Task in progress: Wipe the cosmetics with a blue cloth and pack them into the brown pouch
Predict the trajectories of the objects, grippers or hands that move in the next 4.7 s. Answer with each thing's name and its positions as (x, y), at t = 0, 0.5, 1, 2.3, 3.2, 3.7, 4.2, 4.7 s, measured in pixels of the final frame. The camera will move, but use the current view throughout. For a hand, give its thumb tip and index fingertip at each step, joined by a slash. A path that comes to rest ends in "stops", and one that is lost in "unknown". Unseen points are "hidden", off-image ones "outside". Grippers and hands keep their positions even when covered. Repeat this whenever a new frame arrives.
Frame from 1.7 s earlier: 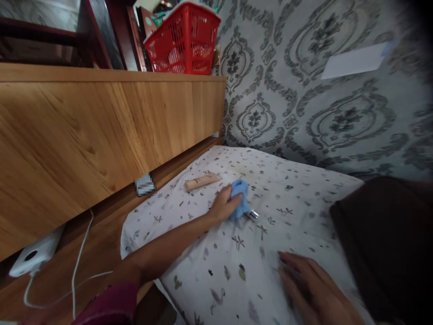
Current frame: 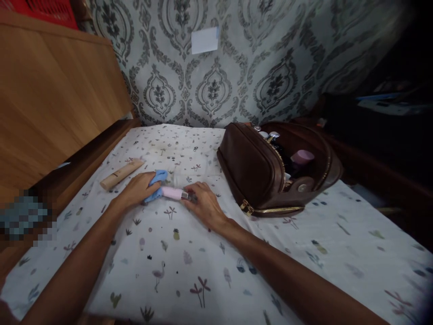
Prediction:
left hand: (159, 181)/(154, 186) (167, 181)/(160, 188) (166, 180)/(159, 188) (166, 182)/(162, 187) stops
right hand: (183, 200)/(183, 193) (183, 202)/(185, 198) (182, 198)/(182, 195) (184, 203)/(184, 191) (179, 204)/(185, 194) (184, 196)/(186, 200) stops

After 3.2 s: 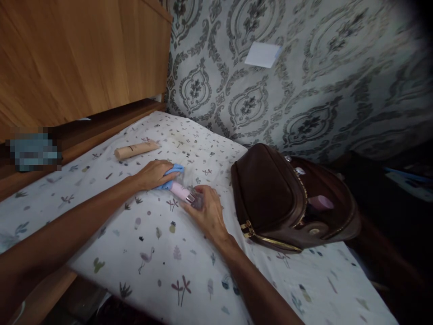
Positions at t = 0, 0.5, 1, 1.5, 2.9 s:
blue cloth: (173, 174) (174, 175) (174, 175) (174, 175) (184, 176)
pink cosmetic tube with silver cap: (183, 193) (183, 191) (182, 192) (184, 192) (203, 183)
left hand: (180, 173)/(171, 176) (180, 173)/(171, 177) (179, 174)/(173, 177) (180, 175)/(172, 177) (189, 191)/(183, 184)
right hand: (185, 199)/(192, 191) (193, 193)/(191, 197) (190, 195)/(190, 199) (187, 200)/(191, 196) (215, 179)/(215, 181)

